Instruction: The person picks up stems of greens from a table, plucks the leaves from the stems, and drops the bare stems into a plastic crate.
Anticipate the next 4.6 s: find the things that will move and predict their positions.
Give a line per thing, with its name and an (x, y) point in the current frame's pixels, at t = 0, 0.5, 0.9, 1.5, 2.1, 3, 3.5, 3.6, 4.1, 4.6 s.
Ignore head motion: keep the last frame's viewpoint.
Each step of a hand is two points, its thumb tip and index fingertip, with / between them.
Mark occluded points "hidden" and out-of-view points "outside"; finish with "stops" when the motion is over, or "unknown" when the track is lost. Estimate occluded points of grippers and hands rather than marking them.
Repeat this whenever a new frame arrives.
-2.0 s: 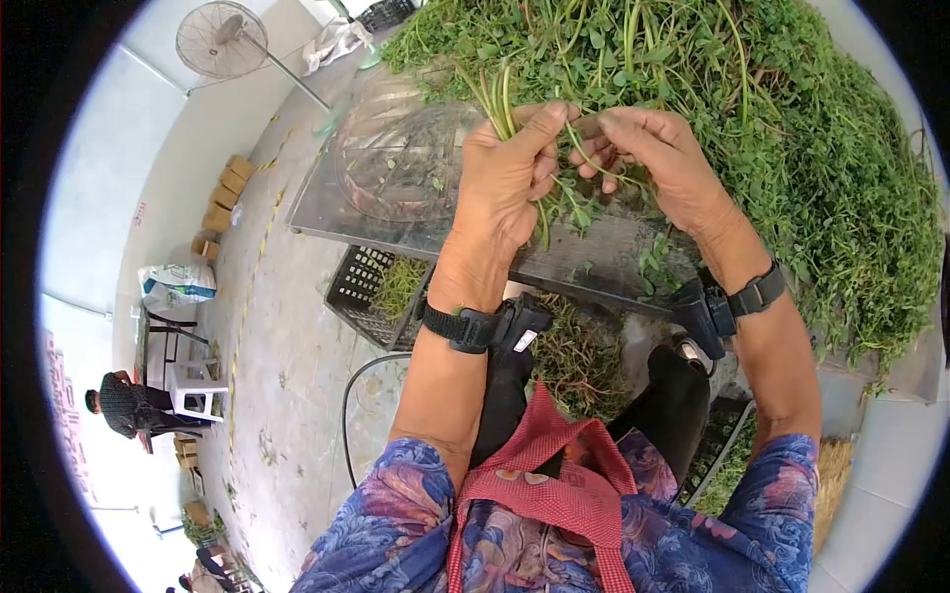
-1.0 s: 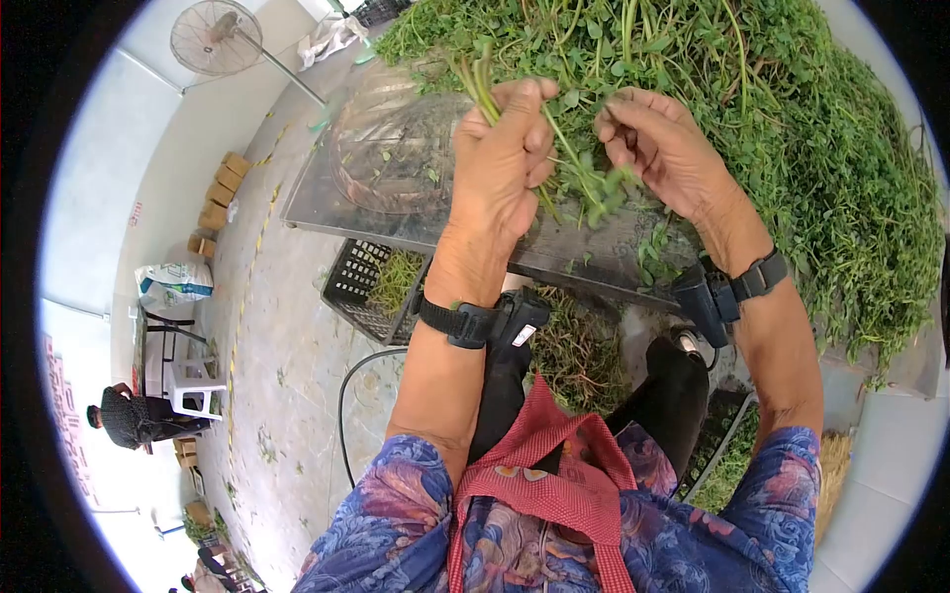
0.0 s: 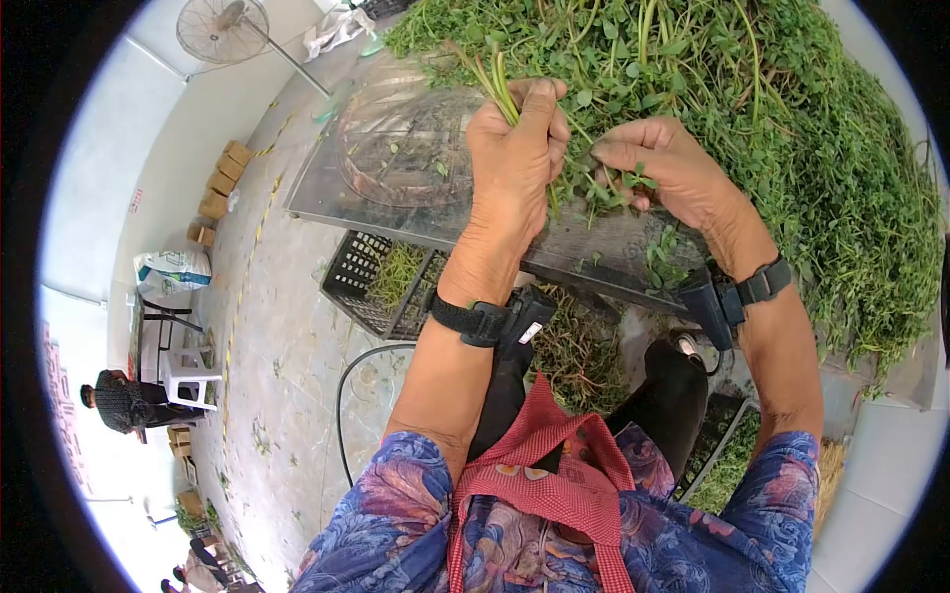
bunch of green stems: (520, 133) (532, 133) (515, 129) (501, 139) (535, 136) (520, 120) (552, 117) (538, 115) (507, 135) (518, 125)
left hand: (551, 86)/(561, 92) (564, 83)/(578, 96) (525, 81)/(544, 91) (523, 85)/(532, 99) (586, 101)/(594, 108) (541, 74)/(566, 90) (599, 96)/(609, 111) (580, 91)/(594, 107) (462, 78)/(482, 83) (484, 79)/(512, 90)
right hand: (597, 145)/(590, 164) (650, 100)/(632, 113) (578, 148)/(579, 160) (631, 110)/(614, 118) (603, 124)/(595, 140) (640, 72)/(619, 71) (599, 67)/(608, 47) (611, 38)/(617, 36) (582, 143)/(569, 142) (548, 162)/(549, 136)

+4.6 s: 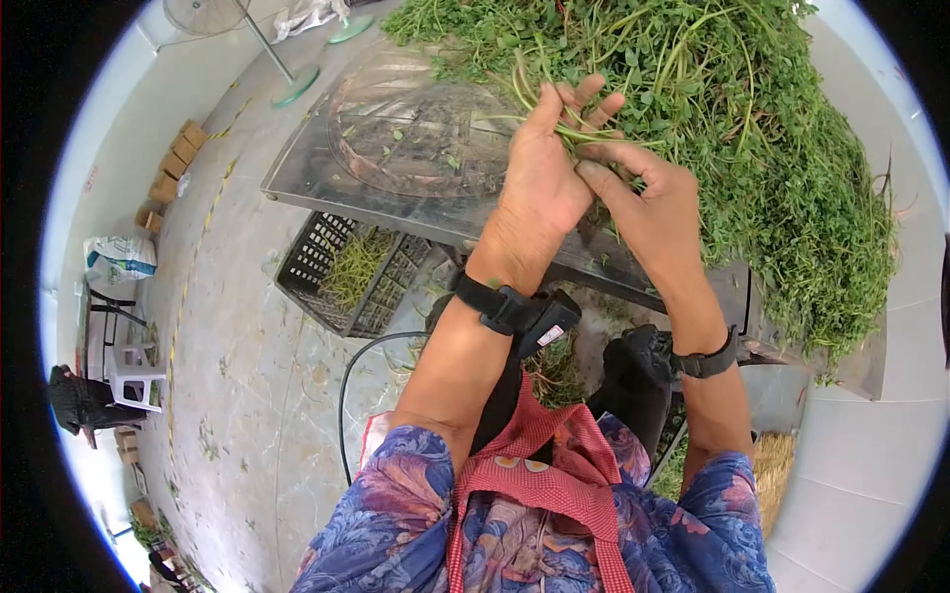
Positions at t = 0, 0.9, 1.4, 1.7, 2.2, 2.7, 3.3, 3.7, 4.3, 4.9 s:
bunch of green stems: (568, 133) (574, 135) (575, 135) (580, 135) (598, 138) (620, 154) (620, 160) (616, 161) (582, 162) (463, 139)
left hand: (539, 84)/(569, 101) (550, 92)/(583, 112) (550, 89)/(580, 109) (548, 90)/(576, 106) (565, 88)/(595, 116) (602, 99)/(627, 143) (627, 110)/(640, 154) (623, 112)/(634, 154) (603, 100)/(586, 137) (426, 62)/(433, 111)
right hand: (594, 171)/(593, 148) (600, 170)/(602, 153) (673, 165)/(662, 158) (624, 188)/(617, 180) (629, 178)/(625, 165) (631, 172)/(635, 151) (695, 127)/(676, 92) (714, 114)/(688, 119) (739, 124)/(721, 128) (762, 215)/(743, 222)

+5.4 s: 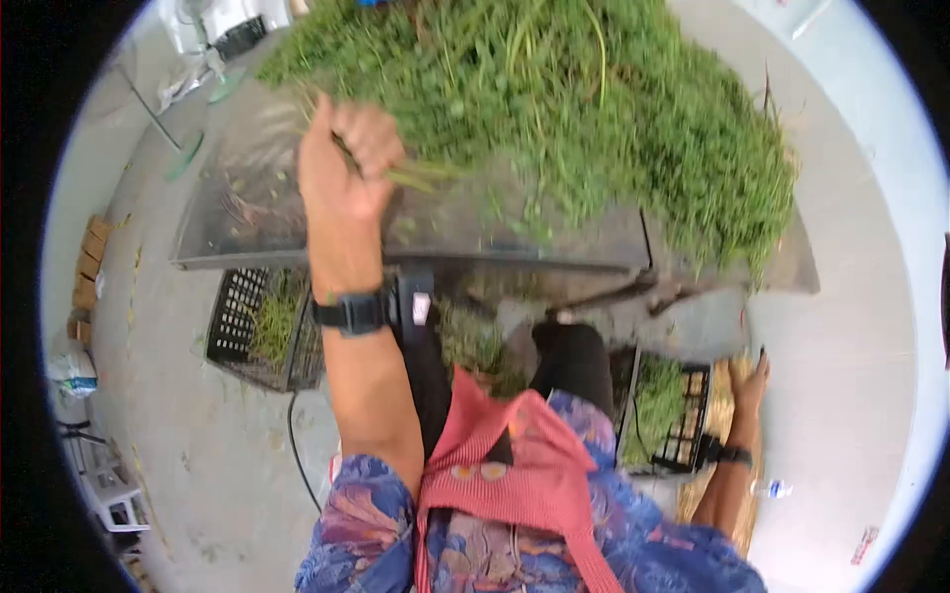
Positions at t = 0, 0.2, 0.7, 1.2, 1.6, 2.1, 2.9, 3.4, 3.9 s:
bunch of green stems: (364, 160) (371, 156) (353, 160) (355, 158) (367, 157) (376, 151) (388, 143) (354, 141) (395, 136)
leafy green stem: hidden hidden outside (534, 62) (593, 113) (548, 174) (453, 119) (409, 148) (439, 160)
left hand: (322, 92)/(333, 129) (336, 95)/(352, 127) (322, 107)/(338, 131) (322, 108)/(338, 130) (331, 104)/(351, 126) (349, 91)/(379, 111) (388, 81)/(430, 87) (343, 89)/(388, 86) (380, 82)/(422, 66)
right hand: (733, 357)/(764, 344) (734, 307)/(748, 294) outside (570, 87)/(578, 81) (619, 144)/(625, 126) (581, 194)/(582, 175) (475, 148)/(477, 136) (574, 165)/(556, 149) (475, 121)/(464, 94)

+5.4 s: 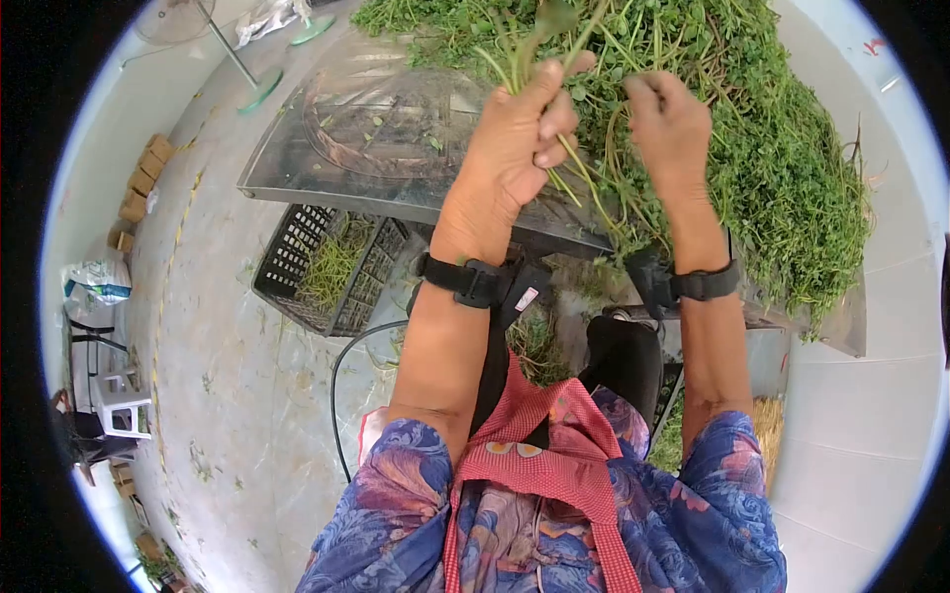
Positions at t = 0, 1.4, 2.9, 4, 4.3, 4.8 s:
bunch of green stems: (540, 119) (526, 125) (657, 360) (481, 336) (501, 266) (509, 268)
leafy green stem: (576, 160) (593, 174) (695, 399) (573, 376) (566, 318) (560, 315)
small clump of plucked leaves: hidden (726, 195) (673, 371) (630, 355) (633, 386) (623, 383)
left hand: (555, 64)/(583, 69) (521, 60)/(563, 72) (731, 310)/(741, 317) (467, 280)/(539, 290) (509, 219)/(552, 247) (524, 234)/(560, 255)
right hand: (633, 81)/(630, 87) (724, 180)/(711, 184) (686, 345)/(672, 353) (637, 327)/(623, 338) (646, 333)/(614, 340) (613, 332)/(604, 337)

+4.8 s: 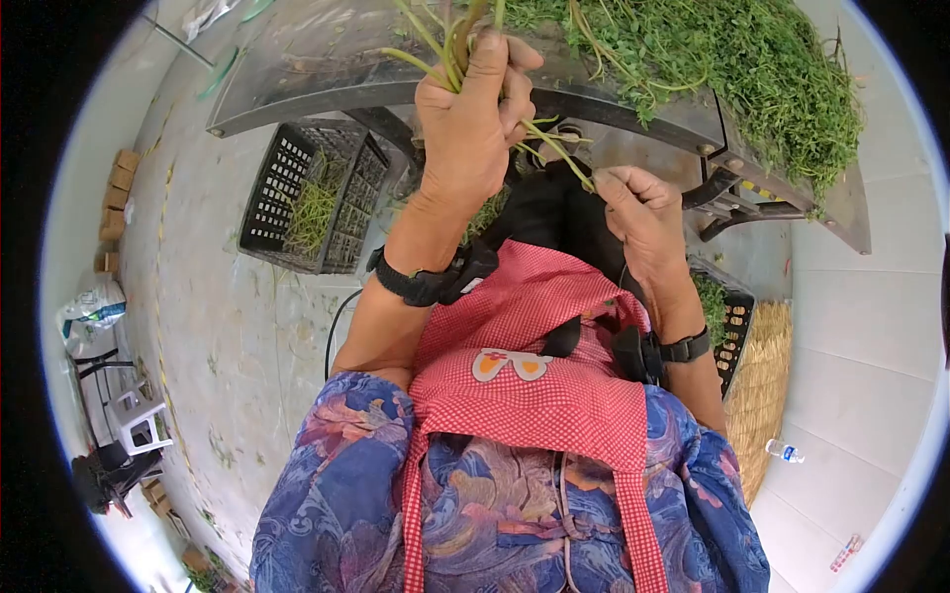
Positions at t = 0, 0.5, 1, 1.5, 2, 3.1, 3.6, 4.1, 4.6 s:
bunch of green stems: (482, 96) (462, 103) (468, 95) (411, 129) (294, 174) hidden hidden hidden hidden
long curved leafy stem: (594, 47) (594, 47) (594, 47) (594, 47) (594, 47) (594, 47) (594, 47) (594, 47) (561, 11)
leafy green stem: (546, 139) (536, 142) (527, 126) hidden hidden hidden hidden hidden hidden
left hand: (490, 37)/(533, 61) (445, 39)/(492, 66) (454, 39)/(496, 67) (419, 137)/(422, 138) (296, 174)/(276, 153) (412, 37)/(397, 53) (400, 25)/(380, 40) (451, 1)/(426, 21) outside
right hand: (608, 168)/(599, 177) (614, 171)/(595, 194) (584, 173)/(578, 175) (578, 186)/(574, 194) (575, 184)/(573, 191) (786, 144)/(800, 127) outside outside (699, 12)/(705, 5)

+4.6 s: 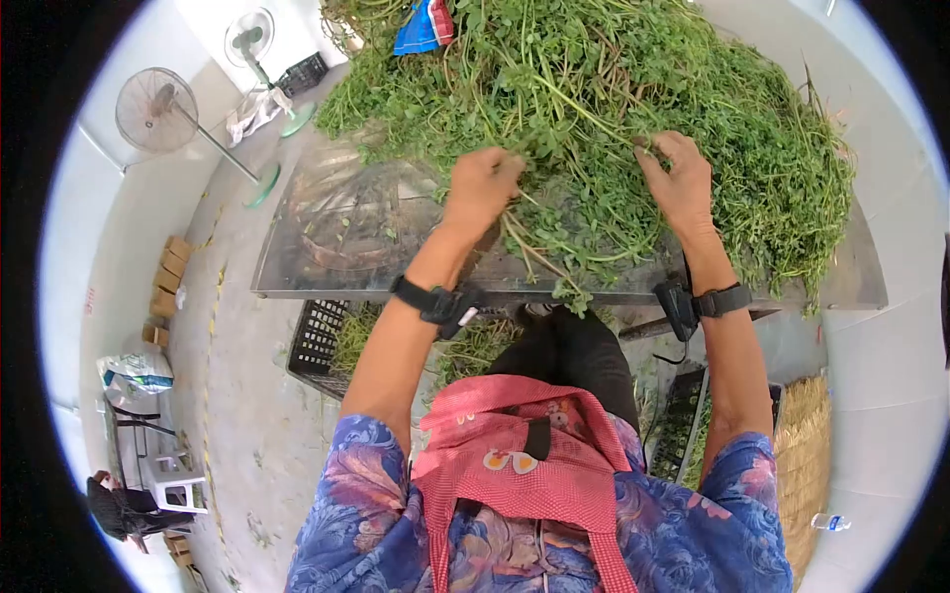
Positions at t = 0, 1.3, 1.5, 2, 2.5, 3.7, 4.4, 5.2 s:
long curved leafy stem: (508, 208) (538, 312) (562, 321) (579, 322) (520, 303) (561, 361) (463, 356) (513, 352)
left hand: (527, 165)/(515, 180) (540, 329)/(559, 336) (565, 334)/(577, 355) (571, 334)/(574, 362) (512, 288)/(531, 320) (554, 363)/(568, 379) (448, 322)/(471, 352) (490, 315)/(506, 318)
right hand: (643, 154)/(649, 142) (685, 257)/(683, 245) (670, 315)/(661, 253) (654, 296)/(650, 287) (678, 350)/(674, 359) (583, 386)/(583, 381) (625, 361)/(617, 368) (700, 404)/(692, 401)

